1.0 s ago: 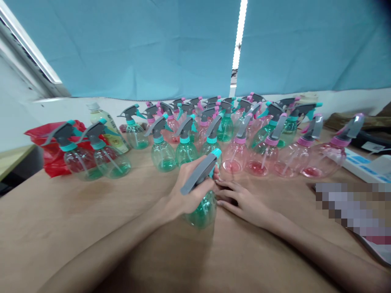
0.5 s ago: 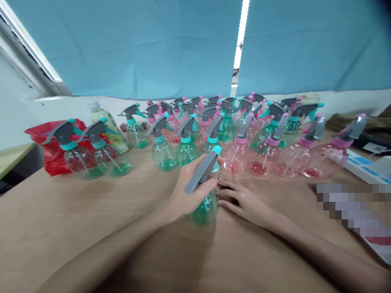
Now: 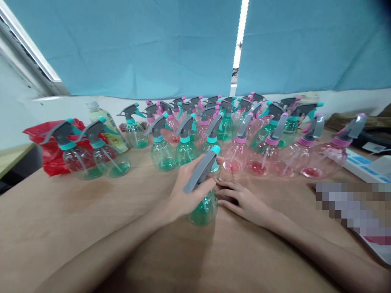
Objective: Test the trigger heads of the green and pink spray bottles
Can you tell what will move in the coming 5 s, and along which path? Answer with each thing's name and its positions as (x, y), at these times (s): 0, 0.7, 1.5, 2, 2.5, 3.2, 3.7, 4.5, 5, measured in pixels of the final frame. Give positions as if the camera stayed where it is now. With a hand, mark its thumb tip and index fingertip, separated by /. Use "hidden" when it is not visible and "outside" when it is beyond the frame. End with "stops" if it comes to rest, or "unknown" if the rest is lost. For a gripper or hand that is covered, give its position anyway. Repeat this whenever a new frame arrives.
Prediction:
green spray bottle: (202, 196) (202, 197) (195, 193) (130, 175) (136, 157) (136, 152) stops
green spray bottle: (163, 148) (163, 148) (163, 148) (163, 148) (163, 148) (161, 152) (160, 155) (185, 211) (205, 193)
left hand: (213, 180)/(223, 164) (212, 180)/(220, 162) (202, 177)/(210, 164) (128, 154)/(127, 154) (134, 137)/(135, 139) (113, 163)/(107, 148) (124, 181)/(125, 171) (193, 195)/(204, 176) (217, 175)/(227, 168)
right hand: (220, 203)/(212, 196) (220, 202)/(212, 195) (220, 203)/(212, 195) (220, 202)/(213, 195) (183, 180)/(181, 176) (149, 154)/(164, 134) (149, 159)/(162, 143) (168, 246)/(182, 195) (226, 219)/(221, 189)

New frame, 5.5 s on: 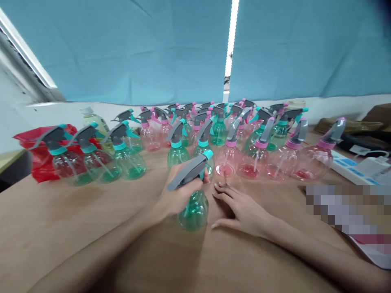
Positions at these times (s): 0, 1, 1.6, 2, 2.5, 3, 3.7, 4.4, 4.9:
left hand: (202, 182)/(207, 180) (206, 180)/(214, 164) (207, 179)/(213, 163) (202, 184)/(215, 169) (202, 184)/(208, 179) (203, 179)/(212, 163) (204, 178)/(212, 163) (199, 180)/(207, 174) (201, 179)/(204, 177)
right hand: (215, 228)/(212, 193) (218, 215)/(211, 192) stops

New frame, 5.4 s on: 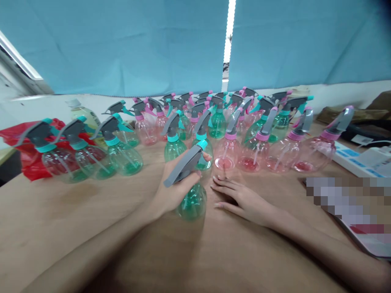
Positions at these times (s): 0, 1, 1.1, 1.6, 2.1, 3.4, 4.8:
left hand: (200, 172)/(208, 157) (201, 170)/(209, 158) (200, 171)/(209, 157) (196, 174)/(203, 170) (197, 173)/(203, 169) unknown

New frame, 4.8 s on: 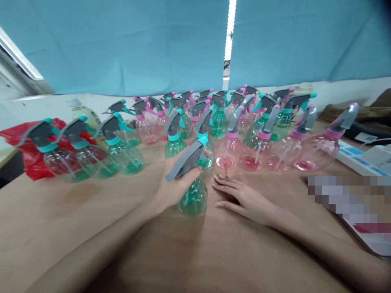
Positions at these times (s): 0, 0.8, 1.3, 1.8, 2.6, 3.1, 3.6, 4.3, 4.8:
green spray bottle: (191, 185) (192, 187) (155, 183) (139, 168) (152, 154) (153, 152) (151, 147) stops
pink spray bottle: (288, 146) (288, 146) (288, 146) (288, 146) (288, 146) (288, 146) (288, 146) (285, 142) (282, 138)
left hand: (202, 168)/(209, 152) (206, 176)/(205, 159) (165, 170)/(165, 166) (136, 175)/(130, 158) (136, 177)/(130, 160) (140, 179)/(137, 163) (154, 184)/(157, 182) (209, 167)/(210, 166) (234, 169)/(236, 164)
right hand: (219, 206)/(211, 184) (218, 206)/(211, 185) (170, 218)/(174, 180) (141, 182)/(143, 160) (146, 164)/(158, 146) (149, 162)/(159, 142) unknown

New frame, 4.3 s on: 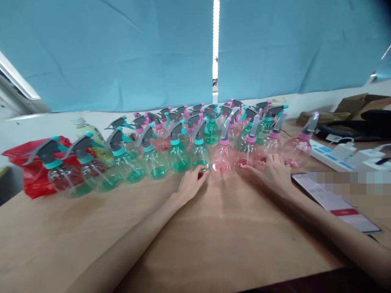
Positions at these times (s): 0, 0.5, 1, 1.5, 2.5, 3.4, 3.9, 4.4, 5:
green spray bottle: (178, 151) (178, 151) (178, 151) (178, 151) (178, 157) (192, 202) (192, 192) stops
left hand: (207, 172)/(208, 171) (230, 172)/(231, 167) (227, 173)/(229, 170) (179, 162)/(179, 161) (184, 156)/(169, 154) (204, 182)/(206, 167) (198, 177)/(204, 173) (199, 177)/(205, 173) (203, 174)/(209, 157)
right hand: (247, 164)/(261, 161) (260, 161)/(273, 162) (262, 157)/(276, 158) (248, 170)/(259, 172) (194, 180)/(200, 175) (192, 239)/(184, 184) (217, 219)/(206, 183) (216, 214)/(206, 183) (216, 206)/(208, 184)

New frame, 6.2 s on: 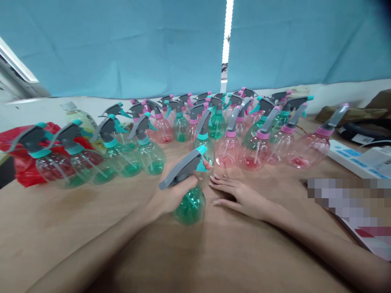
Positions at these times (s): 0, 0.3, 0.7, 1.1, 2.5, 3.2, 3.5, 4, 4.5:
left hand: (198, 179)/(208, 166) (197, 178)/(201, 174) (199, 177)/(204, 172) (201, 175)/(207, 166) (198, 174)/(203, 172) (203, 171)/(208, 163) (203, 172)/(208, 161) (202, 173)/(207, 165) (198, 175)/(204, 172)
right hand: (216, 206)/(207, 184) (216, 206)/(208, 184) (216, 205)/(209, 184) (217, 199)/(212, 179) stops

